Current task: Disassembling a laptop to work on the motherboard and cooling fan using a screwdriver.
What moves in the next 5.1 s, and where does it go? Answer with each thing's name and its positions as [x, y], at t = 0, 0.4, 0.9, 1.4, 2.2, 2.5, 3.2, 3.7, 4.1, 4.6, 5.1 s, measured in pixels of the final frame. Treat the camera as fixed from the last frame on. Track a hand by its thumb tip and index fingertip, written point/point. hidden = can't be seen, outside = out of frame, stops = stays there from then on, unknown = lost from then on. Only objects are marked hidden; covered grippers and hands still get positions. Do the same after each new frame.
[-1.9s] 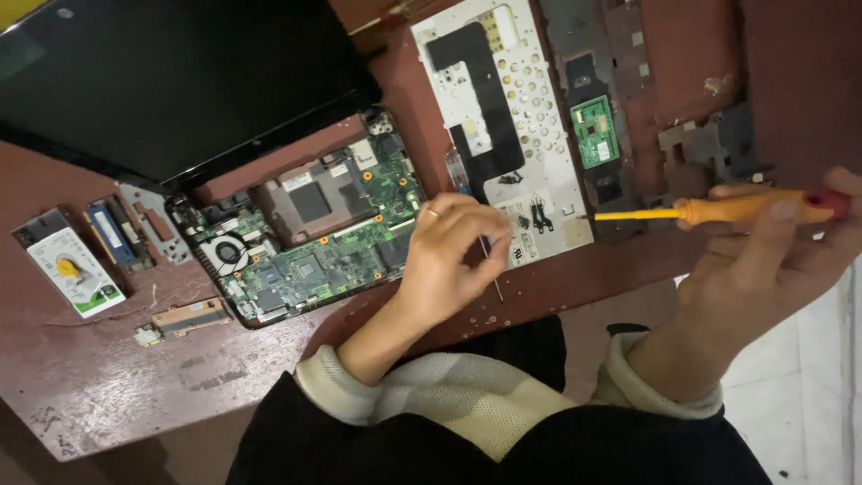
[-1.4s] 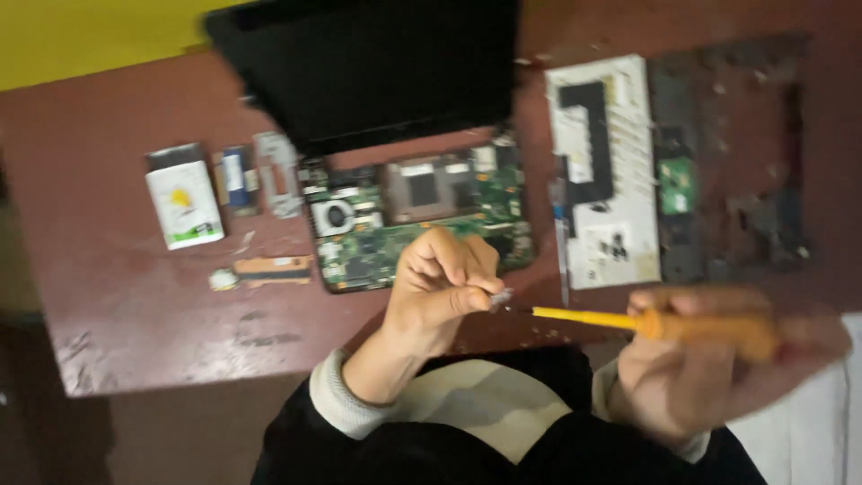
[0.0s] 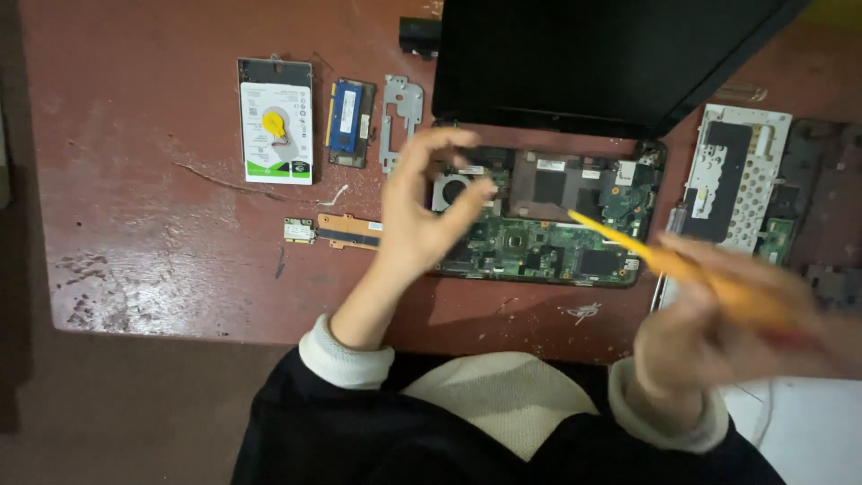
orange screwdriver with red cap: [694, 275] [567, 200] [541, 194] [539, 194] [549, 192] [542, 189] [554, 171] [573, 162] [565, 173] [549, 192] [555, 201]
left hand: [495, 199]/[475, 140] [469, 179]/[468, 156] [470, 182]/[472, 164] [544, 239]/[543, 170] [546, 229]/[553, 178] [536, 221]/[554, 191] [556, 203]/[563, 170] [568, 195]/[576, 162] [554, 200]/[583, 169] [545, 229]/[555, 188] [536, 218]/[548, 193]
right hand: [711, 277]/[801, 289] [565, 199]/[607, 192] [539, 197]/[564, 179] [517, 193]/[581, 205] [544, 180]/[593, 205] [561, 231]/[588, 158] [761, 249]/[740, 222] [769, 280]/[770, 252] [646, 245]/[656, 200] [519, 210]/[576, 187] [518, 199]/[542, 174]

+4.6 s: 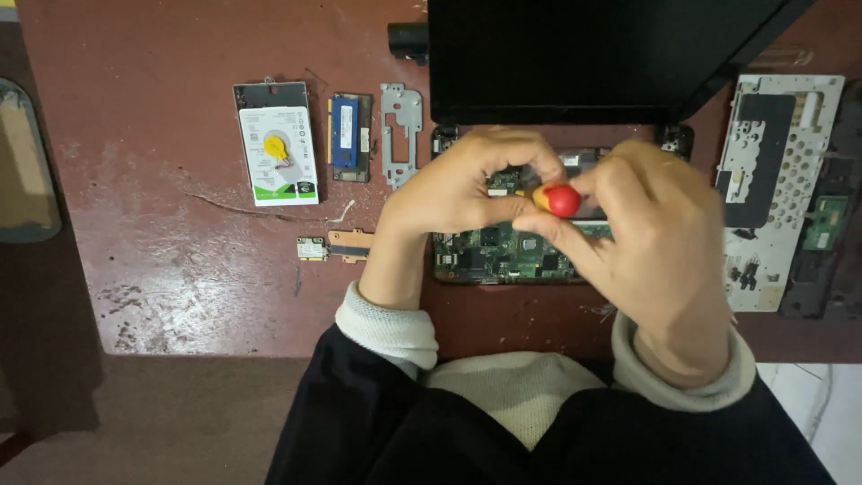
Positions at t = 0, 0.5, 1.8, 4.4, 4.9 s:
orange screwdriver with red cap: [548, 198] [556, 202] [584, 234] [567, 277] [567, 277]
left hand: [550, 233]/[558, 189] [541, 219]/[551, 194] [573, 272]/[601, 212] [670, 180]/[678, 183] [631, 191]/[660, 178]
right hand: [521, 215]/[579, 188] [519, 203]/[543, 175] [607, 267]/[637, 247] unknown

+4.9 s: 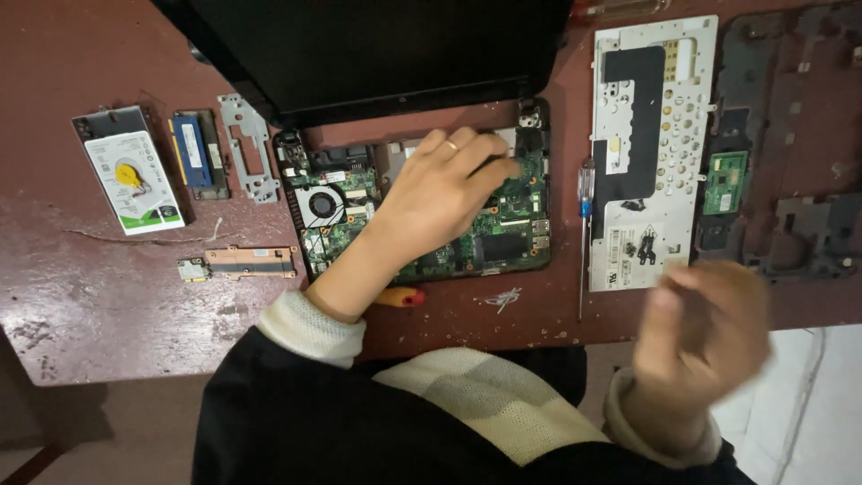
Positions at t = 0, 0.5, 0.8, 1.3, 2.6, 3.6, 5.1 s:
left hand: [490, 182]/[513, 165] [518, 195]/[510, 198] [524, 197]/[513, 196] [511, 186]/[507, 180] [468, 164]/[473, 173] [447, 156]/[458, 154] [472, 183]/[484, 172]
right hand: [665, 285]/[677, 276] [582, 227]/[580, 221] [578, 226]/[574, 219] [579, 226]/[574, 220] [578, 225]/[573, 221] [520, 203]/[499, 196] [538, 178]/[541, 163]

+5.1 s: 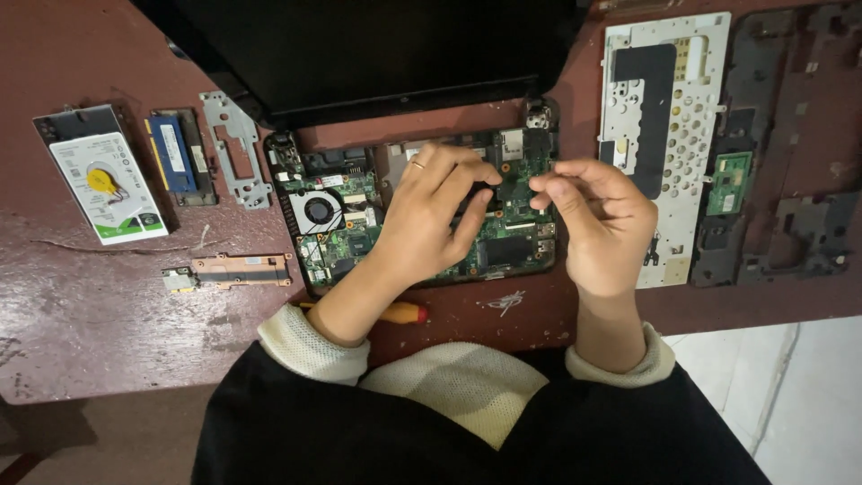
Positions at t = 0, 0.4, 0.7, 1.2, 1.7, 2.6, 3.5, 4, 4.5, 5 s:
thin black wire: [525, 193] [534, 186] [611, 138] [565, 173] [526, 204] hidden hidden hidden hidden hidden
left hand: [488, 189]/[500, 179] [486, 188]/[495, 180] [481, 193]/[491, 179] [479, 194]/[489, 182] [482, 192]/[492, 187] [511, 200]/[553, 174] [517, 212]/[541, 195] [524, 211]/[536, 194] [525, 212]/[544, 194] [522, 198]/[544, 191]
right hand: [553, 182]/[557, 166] [574, 179]/[574, 168] [665, 169]/[667, 153] [646, 172]/[653, 165] [545, 205]/[537, 198] [546, 232]/[539, 216] [539, 238]/[535, 216] [537, 228]/[536, 217] [548, 231]/[547, 217] [545, 231]/[543, 213]

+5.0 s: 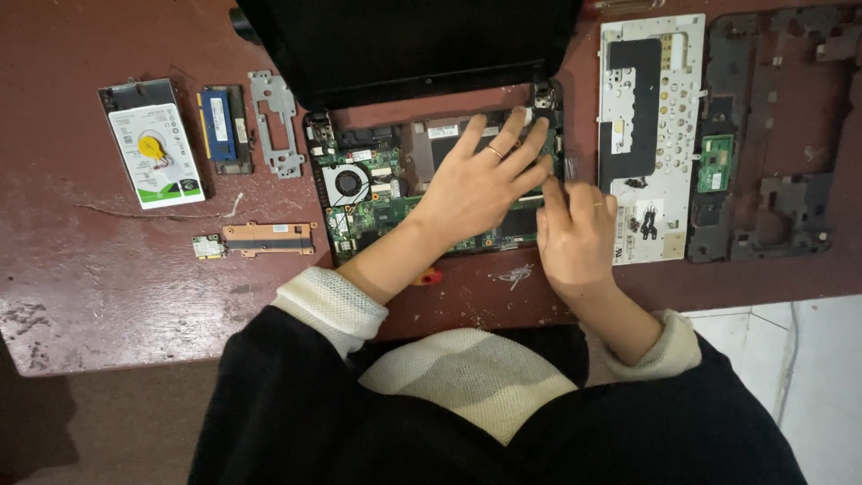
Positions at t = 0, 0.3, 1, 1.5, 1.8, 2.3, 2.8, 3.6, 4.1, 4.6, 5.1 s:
orange screwdriver with red cap: [423, 278] [423, 278] [423, 278] [423, 278] [423, 278] [423, 278] [423, 278] [423, 278] [423, 278] [423, 278] [395, 271]
left hand: [524, 160]/[544, 150] [523, 158]/[544, 152] [522, 159]/[536, 148] [518, 167]/[537, 149] [528, 171]/[534, 164] [554, 170]/[548, 172] [557, 159]/[553, 162] [540, 167]/[537, 158] [602, 93]/[616, 87] [442, 355]/[456, 316] [345, 293]/[345, 274]
right hand: [545, 193]/[543, 176] [545, 182]/[542, 174] [554, 198]/[540, 182] [555, 200]/[544, 186] [593, 190]/[578, 176] [565, 191]/[563, 177] [561, 184]/[560, 174] [564, 175]/[561, 170] [562, 189]/[564, 170] [580, 209]/[582, 192] [424, 272]/[423, 261]

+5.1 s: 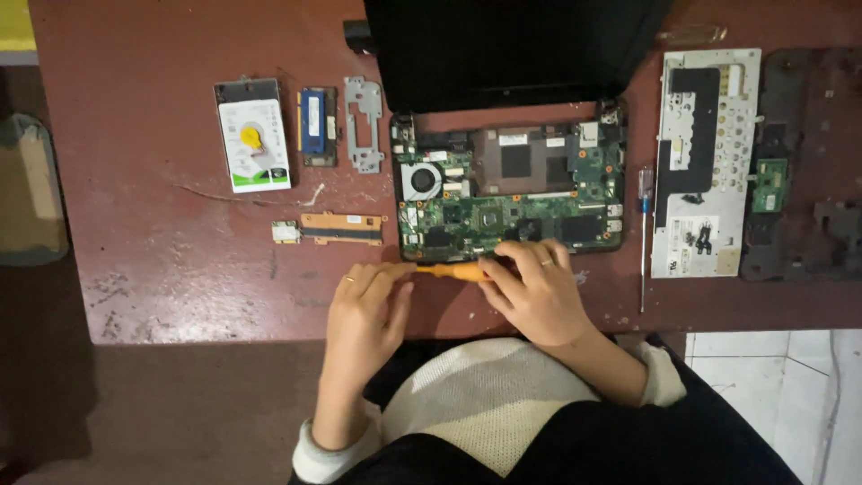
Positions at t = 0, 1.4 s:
orange screwdriver with red cap: [461, 271] [625, 272]
left hand: [412, 288]/[415, 269] [438, 233]/[441, 201]
right hand: [483, 277]/[483, 265] [582, 302]/[658, 271]

